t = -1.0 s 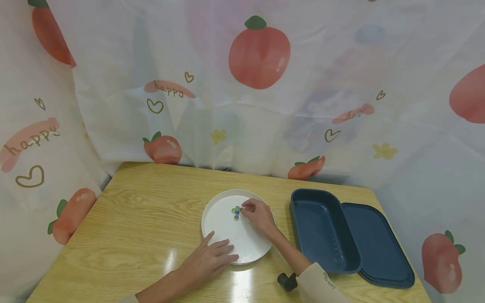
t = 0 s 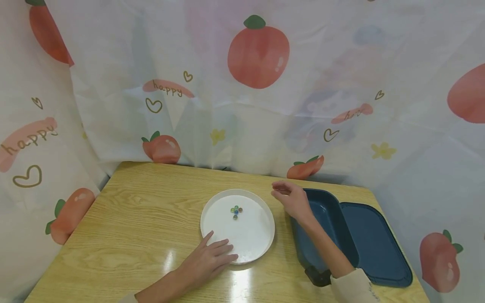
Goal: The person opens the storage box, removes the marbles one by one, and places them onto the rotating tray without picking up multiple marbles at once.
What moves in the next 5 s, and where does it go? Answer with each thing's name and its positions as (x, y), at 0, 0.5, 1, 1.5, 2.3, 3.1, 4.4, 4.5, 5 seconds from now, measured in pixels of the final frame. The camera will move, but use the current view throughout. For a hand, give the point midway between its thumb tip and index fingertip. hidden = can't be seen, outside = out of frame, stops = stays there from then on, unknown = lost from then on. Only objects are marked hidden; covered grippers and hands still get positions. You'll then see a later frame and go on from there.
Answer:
dark green glass marble: hidden hidden hidden hidden hidden hidden (260, 196) (256, 198) (246, 203)
right hand: (281, 188) (301, 187) (304, 195) (304, 200) (305, 203) (307, 202) (269, 197) (265, 199) (255, 204)

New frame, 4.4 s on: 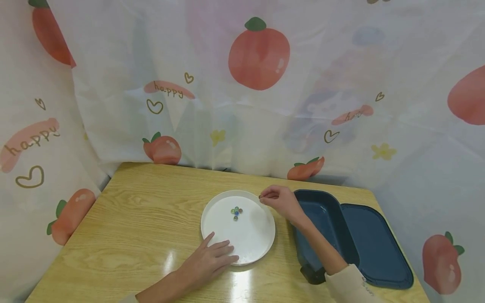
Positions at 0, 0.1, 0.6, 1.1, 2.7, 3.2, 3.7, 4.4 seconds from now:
dark green glass marble: (260, 197) (257, 198) (247, 204) (243, 205) stops
right hand: (269, 198) (266, 200) (255, 204) (252, 204) stops

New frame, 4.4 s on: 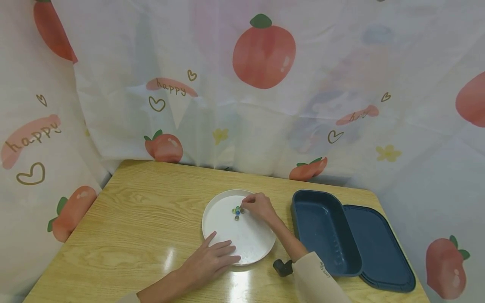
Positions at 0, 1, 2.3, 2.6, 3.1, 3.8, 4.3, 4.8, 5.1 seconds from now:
right hand: (251, 204) (270, 193) (313, 203) (310, 207) (308, 208) (304, 207) (306, 205) (308, 195) (303, 192)

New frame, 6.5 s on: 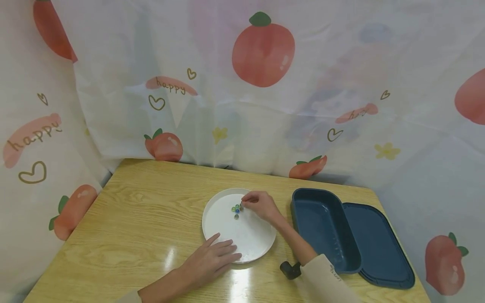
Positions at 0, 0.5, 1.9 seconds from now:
dark glass marble: (242, 202) (241, 210) (241, 213)
right hand: (251, 202) (251, 210) (250, 213)

